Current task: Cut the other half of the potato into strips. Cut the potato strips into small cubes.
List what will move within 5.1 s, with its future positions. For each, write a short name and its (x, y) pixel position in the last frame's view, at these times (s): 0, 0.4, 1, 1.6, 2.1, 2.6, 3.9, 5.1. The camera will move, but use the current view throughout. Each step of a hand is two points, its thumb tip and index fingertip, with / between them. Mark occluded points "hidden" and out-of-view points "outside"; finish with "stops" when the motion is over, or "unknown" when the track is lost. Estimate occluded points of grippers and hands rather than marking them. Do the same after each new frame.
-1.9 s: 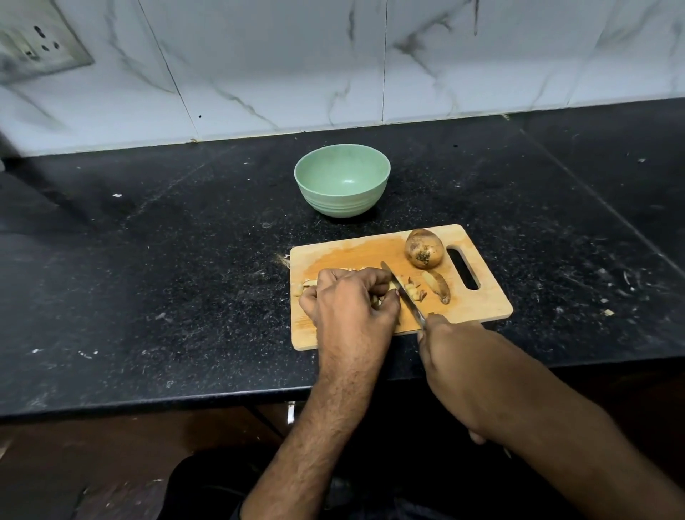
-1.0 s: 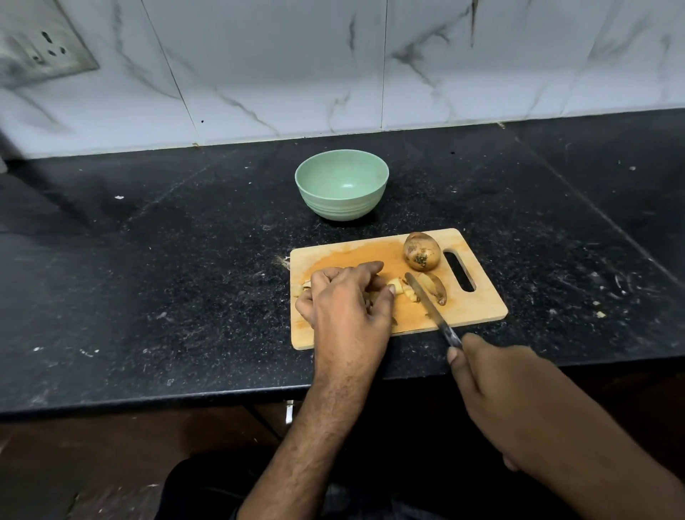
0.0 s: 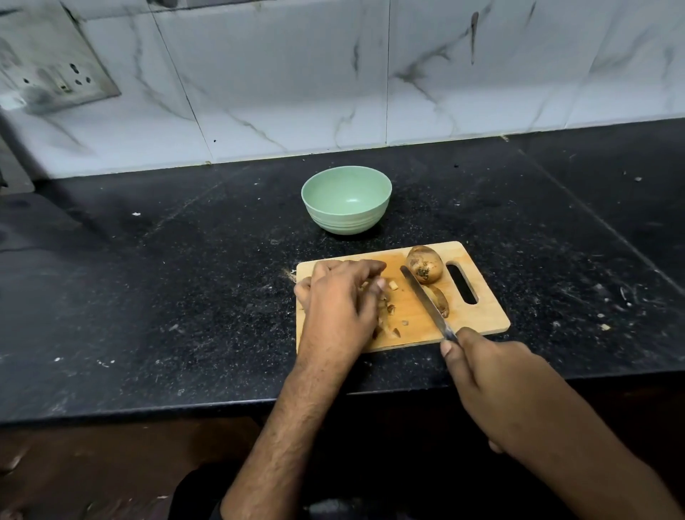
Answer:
small kitchen knife: (440, 323) (440, 326) (424, 315) (438, 315) (488, 331) (490, 342) (468, 343) (450, 338)
potato wedge: (433, 299) (433, 299) (433, 299) (433, 299) (433, 300) (431, 302) (411, 304) (416, 306)
pile of potato cubes: (359, 300) (357, 299) (355, 297) (335, 301) (329, 305) stops
left hand: (383, 274)/(385, 260) (388, 285)/(388, 271) (391, 296)/(384, 279) (408, 301)/(401, 280) (446, 303)/(433, 276) (441, 304)/(431, 274) (417, 313)/(410, 291) (420, 304)/(416, 292)
right hand: (443, 331)/(451, 354) (446, 339)/(457, 367) (427, 326)/(434, 345) (440, 327)/(452, 351) (490, 341)/(503, 366) (494, 354)/(521, 388) (469, 353)/(496, 385) (454, 346)/(457, 360)

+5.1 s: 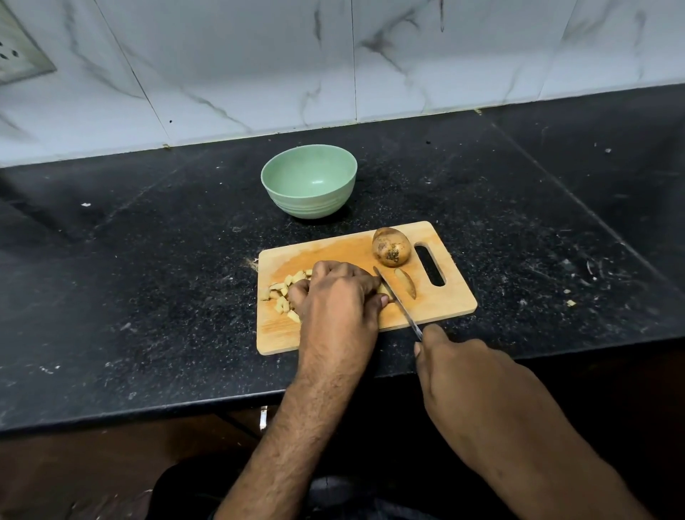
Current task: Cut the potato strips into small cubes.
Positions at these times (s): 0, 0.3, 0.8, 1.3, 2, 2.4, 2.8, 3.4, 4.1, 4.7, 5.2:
small kitchen knife: (412, 324) (410, 318) (440, 337) (407, 321) (442, 363) (443, 340) (432, 364) (437, 332) (415, 329) (430, 346) (405, 328)
left hand: (385, 289)/(382, 277) (386, 288)/(380, 274) (385, 290)/(377, 281) (381, 289)/(378, 284) (379, 288)/(376, 283) (400, 291)/(371, 255) (390, 282)/(371, 247) (379, 289)/(374, 253) (382, 287)/(376, 272) (383, 284)/(375, 269) (376, 293)/(368, 276)
right hand: (416, 332)/(419, 346) (422, 331)/(422, 343) (445, 356)/(471, 390) (413, 329)/(419, 337) (444, 381)/(462, 405) (454, 349)/(474, 383) (435, 375)/(462, 409) (442, 342)/(469, 379) (418, 339)/(430, 358) (438, 362)/(455, 391) (413, 338)/(429, 365)

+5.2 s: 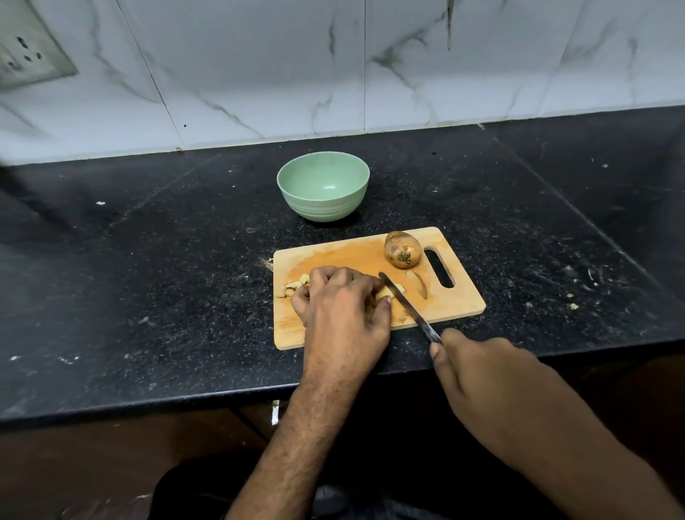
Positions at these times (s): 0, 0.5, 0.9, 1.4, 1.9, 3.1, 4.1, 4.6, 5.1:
small kitchen knife: (422, 323) (410, 316) (449, 357) (413, 328) (408, 327) (449, 327) (448, 332) (403, 319) (396, 315)
potato wedge: (385, 293) (385, 292) (386, 292) (382, 293) (381, 294) (395, 291) (390, 288) (357, 285) hidden
pile of potato cubes: (303, 289) (303, 289) (303, 289) (303, 289) (303, 289) (303, 289) (303, 289) (344, 291) (341, 289)
left hand: (389, 292)/(381, 276) (387, 289)/(382, 280) (388, 290)/(380, 279) (382, 300)/(373, 286) (381, 296)/(375, 294) (400, 291)/(390, 278) (403, 289)/(397, 278) (345, 261)/(356, 253) (341, 269)/(325, 247)
right hand: (430, 331)/(444, 358) (418, 328)/(421, 336) (449, 375)/(461, 391) (418, 339)/(436, 362) (415, 338)/(424, 356) (460, 336)/(484, 367) (453, 338)/(476, 367) (407, 328)/(417, 347) (400, 323)/(409, 347)

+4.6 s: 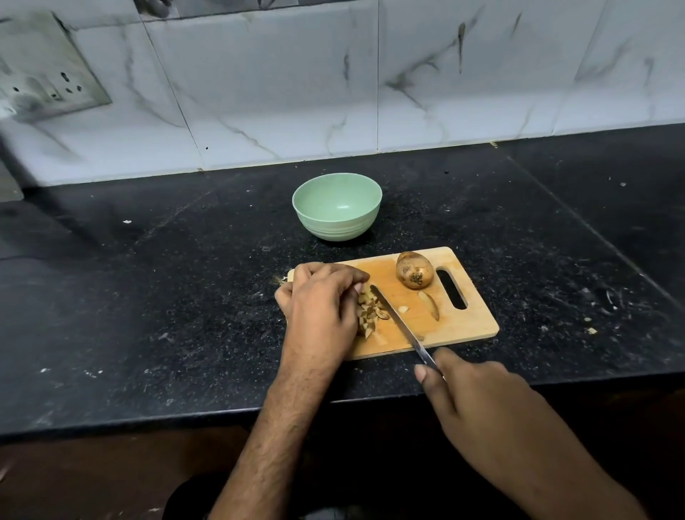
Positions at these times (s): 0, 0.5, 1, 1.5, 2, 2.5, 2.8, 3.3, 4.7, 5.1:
small kitchen knife: (414, 342) (408, 338) (393, 323) (432, 322) (487, 346) (479, 352) (469, 353) (483, 345) (465, 358) (455, 352)
potato wedge: (429, 305) (429, 305) (429, 305) (429, 305) (428, 303) (425, 307) (415, 311) (426, 306) (405, 315) (408, 315)
pile of potato cubes: (356, 311) (353, 309) (349, 307) (345, 309) (323, 311) stops
left hand: (357, 282)/(368, 275) (353, 291)/(338, 268) (369, 307)/(343, 265) (405, 305)/(387, 269) (448, 310)/(431, 278) (440, 307)/(427, 290) (431, 312)/(420, 289) (447, 311)/(429, 284) (408, 291)/(411, 288) (413, 309)/(404, 298)
right hand: (419, 352)/(429, 371) (411, 346)/(421, 370) (395, 331)/(408, 346) (438, 332)/(447, 350) (495, 356)/(518, 389) (485, 359)/(513, 392) (474, 362)/(501, 392) (488, 356)/(514, 389) (471, 366)/(497, 399) (462, 363)/(486, 395)

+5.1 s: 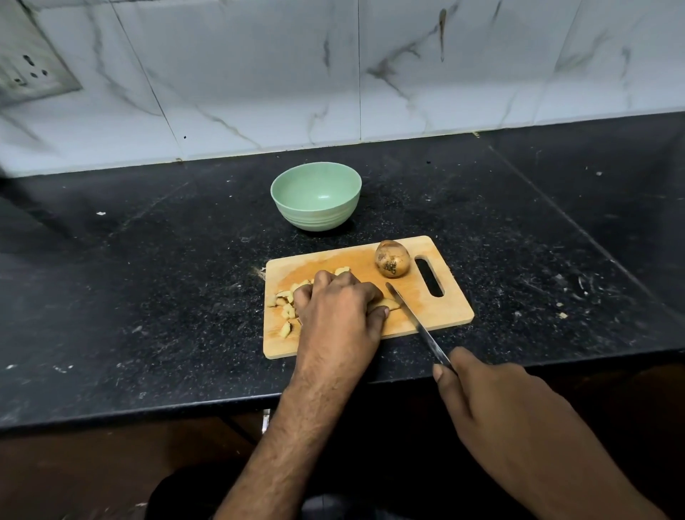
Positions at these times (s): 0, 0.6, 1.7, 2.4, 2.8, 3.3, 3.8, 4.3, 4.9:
small kitchen knife: (428, 339) (424, 337) (430, 340) (417, 340) (439, 359) (410, 337) (407, 338) (433, 350) (405, 342)
left hand: (390, 298)/(382, 287) (390, 296)/(386, 282) (385, 301)/(381, 291) (383, 299)/(379, 288) (388, 306)/(377, 297) (380, 308)/(377, 300) (381, 309)/(378, 302) (385, 312)/(373, 308) (369, 313)/(354, 301)
right hand: (433, 349)/(457, 379) (428, 344)/(447, 367) (435, 356)/(462, 386) (424, 349)/(439, 372) (446, 373)/(465, 397) (418, 344)/(436, 372) (415, 348)/(428, 369) (438, 367)/(463, 396) (412, 350)/(428, 371)

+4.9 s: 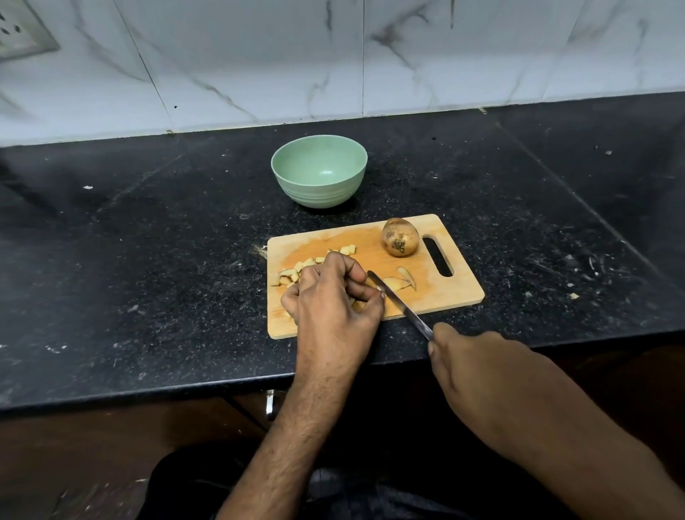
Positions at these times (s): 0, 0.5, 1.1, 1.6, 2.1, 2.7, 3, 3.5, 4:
small kitchen knife: (417, 322) (459, 328) (453, 333) (454, 339) (443, 322) (425, 317) (413, 317) (410, 317) (401, 316)
potato wedge: (394, 283) (394, 284) (394, 283) (395, 283) (394, 285) (390, 287) (386, 285) (379, 291) (377, 293)
left hand: (378, 292)/(363, 280) (390, 289)/(372, 280) (385, 275)/(404, 248) (394, 280)/(411, 258) (399, 287)/(407, 268) (399, 277)/(390, 279) (391, 271)/(385, 273) (376, 274)/(379, 263) (378, 281)/(378, 272)
right hand: (426, 330)/(441, 351) (464, 348)/(486, 381) (465, 344)/(487, 386) (459, 348)/(484, 386) (447, 331)/(463, 366) (425, 324)/(433, 347) (408, 324)/(414, 333) (413, 322)/(415, 341) (405, 321)/(404, 344)

